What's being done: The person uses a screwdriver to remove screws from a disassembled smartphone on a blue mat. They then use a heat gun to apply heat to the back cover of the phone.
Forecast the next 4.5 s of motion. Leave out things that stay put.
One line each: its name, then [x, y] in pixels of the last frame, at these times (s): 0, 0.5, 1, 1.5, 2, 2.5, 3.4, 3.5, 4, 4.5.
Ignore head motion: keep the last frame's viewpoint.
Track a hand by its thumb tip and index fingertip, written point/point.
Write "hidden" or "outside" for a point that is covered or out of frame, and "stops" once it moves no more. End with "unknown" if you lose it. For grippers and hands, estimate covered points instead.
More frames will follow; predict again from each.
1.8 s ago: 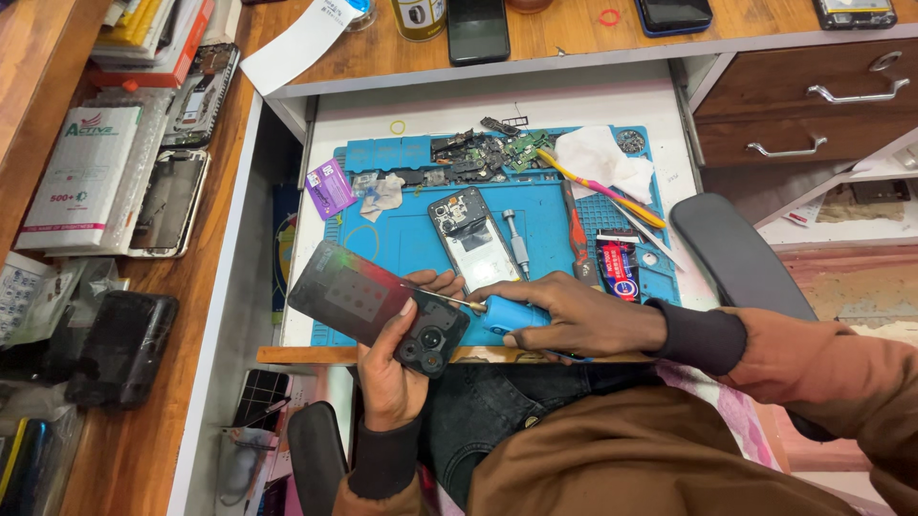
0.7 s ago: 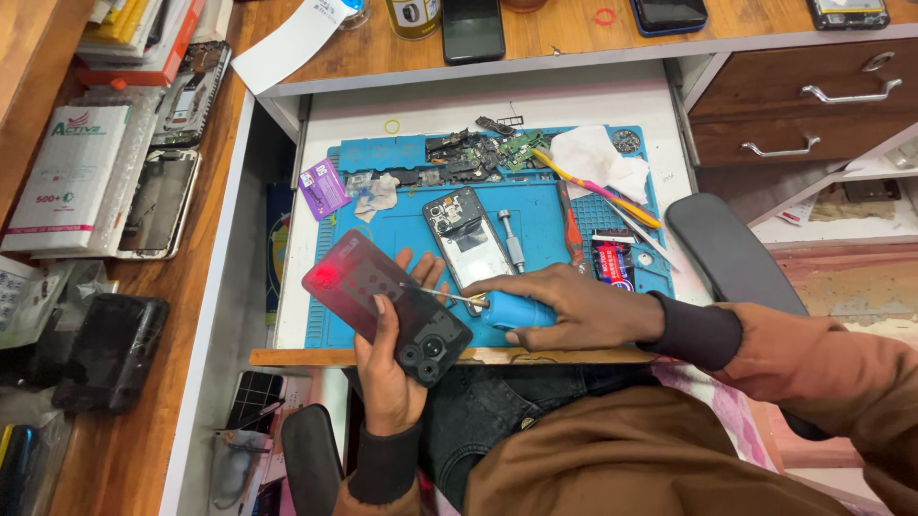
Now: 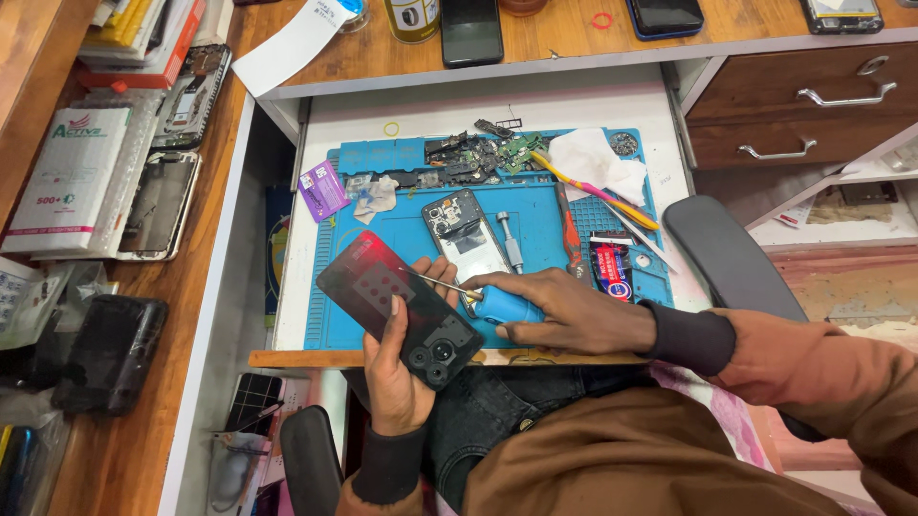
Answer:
black phone back cover: [399, 310] [416, 310] [416, 313] [424, 325] [441, 328] [431, 324] [439, 352] [440, 352] [438, 348] [434, 347]
blue electric rotary tool: [511, 307] [510, 301] [526, 284] [513, 307] [511, 299] [512, 300] [515, 307] stops
left hand: [397, 298]/[416, 264] [420, 301]/[428, 261] [424, 308]/[426, 257] [418, 303]/[407, 252] [436, 305]/[430, 260] [423, 304]/[413, 257] [405, 298]/[444, 267] [404, 297]/[443, 266] [403, 297]/[432, 263] [402, 295]/[429, 257]
right hand: [502, 336]/[468, 285] [504, 325]/[476, 273] [504, 295]/[483, 250] [500, 336]/[460, 280] [493, 322]/[467, 267] [506, 325]/[474, 273] [511, 337]/[472, 282] stops

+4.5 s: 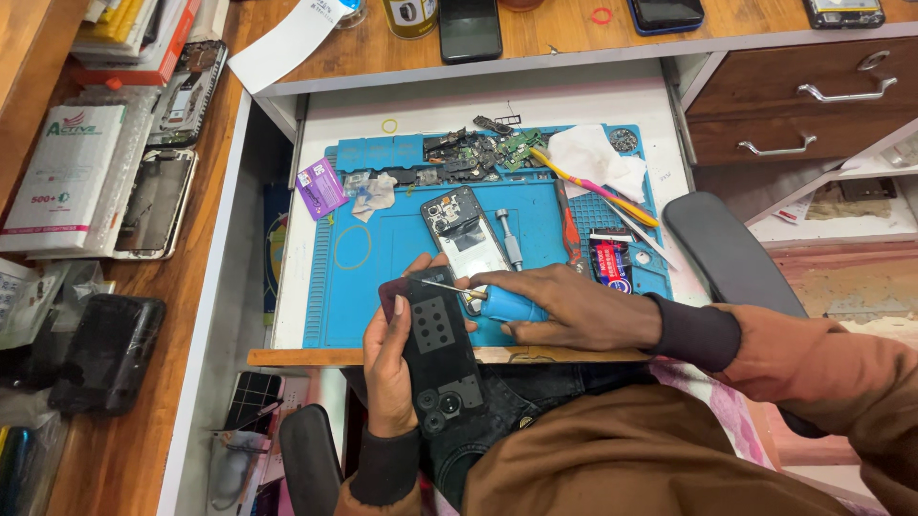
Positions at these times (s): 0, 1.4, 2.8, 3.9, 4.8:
black phone back cover: [433, 347] [429, 343] [430, 343] [449, 361] [412, 304]
blue electric rotary tool: [516, 305] [517, 305] [515, 306] [515, 318] [531, 338]
left hand: [401, 294]/[428, 256] [389, 297]/[409, 254] [393, 295]/[412, 257] [425, 296]/[456, 270] [405, 274]/[399, 253]
right hand: [513, 337]/[469, 279] [511, 334]/[476, 277] [510, 334]/[473, 279] [516, 345]/[476, 285] [498, 329]/[462, 309]

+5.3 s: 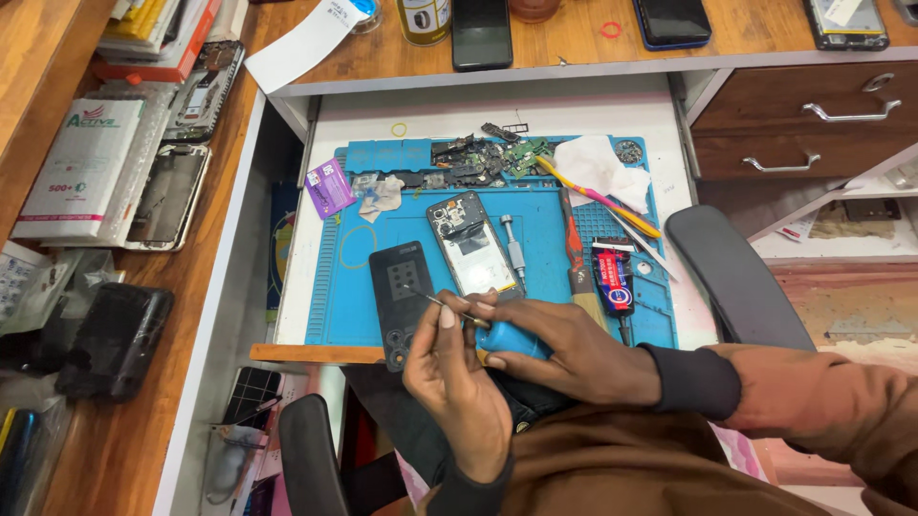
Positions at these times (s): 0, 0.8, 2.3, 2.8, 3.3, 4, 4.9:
blue electric rotary tool: [516, 341] [512, 343] [551, 396] [548, 390] [547, 299] [776, 93] [762, 30]
left hand: [446, 314]/[465, 298] [420, 323]/[440, 308] [388, 347]/[418, 345] [351, 340]/[375, 332] [498, 324]/[493, 311] [463, 332]/[463, 326] [379, 339]/[382, 321]
right hand: [495, 364]/[471, 301] [496, 371]/[477, 319] [526, 382]/[490, 388] [530, 389]/[483, 386] [515, 326]/[522, 285] [737, 107]/[777, 75] [735, 25]/[768, 8]

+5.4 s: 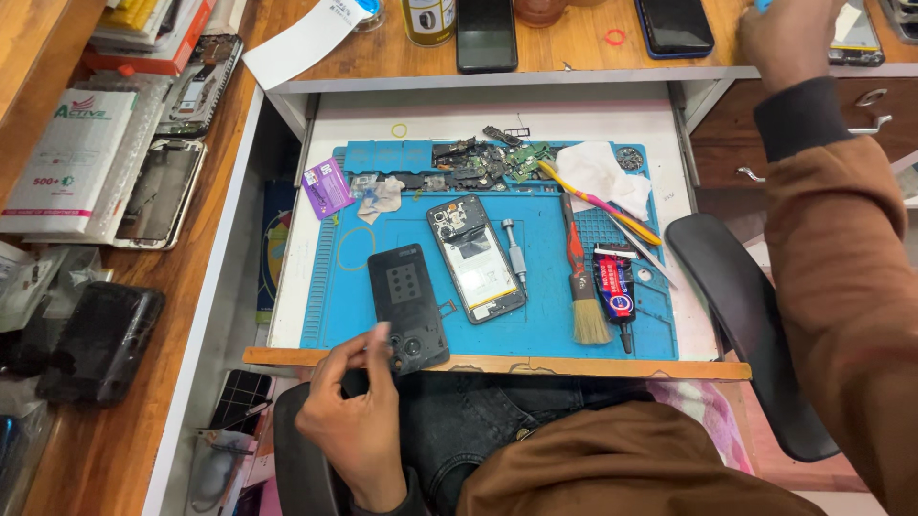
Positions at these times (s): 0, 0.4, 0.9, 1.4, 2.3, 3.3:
black phone back cover: [407, 308] [407, 308] [384, 315] [371, 404] [498, 410] [513, 437]
blue electric rotary tool: [763, 6] [770, 16] [785, 36] stops
red and blue glue tube: [615, 285] [615, 285] [615, 285] [637, 257] [514, 301] [521, 350]
left hand: [381, 332]/[373, 333] [375, 365]/[379, 322] [355, 362]/[358, 333] [319, 389]/[303, 362] [508, 329]/[541, 350] [532, 362]/[537, 359]

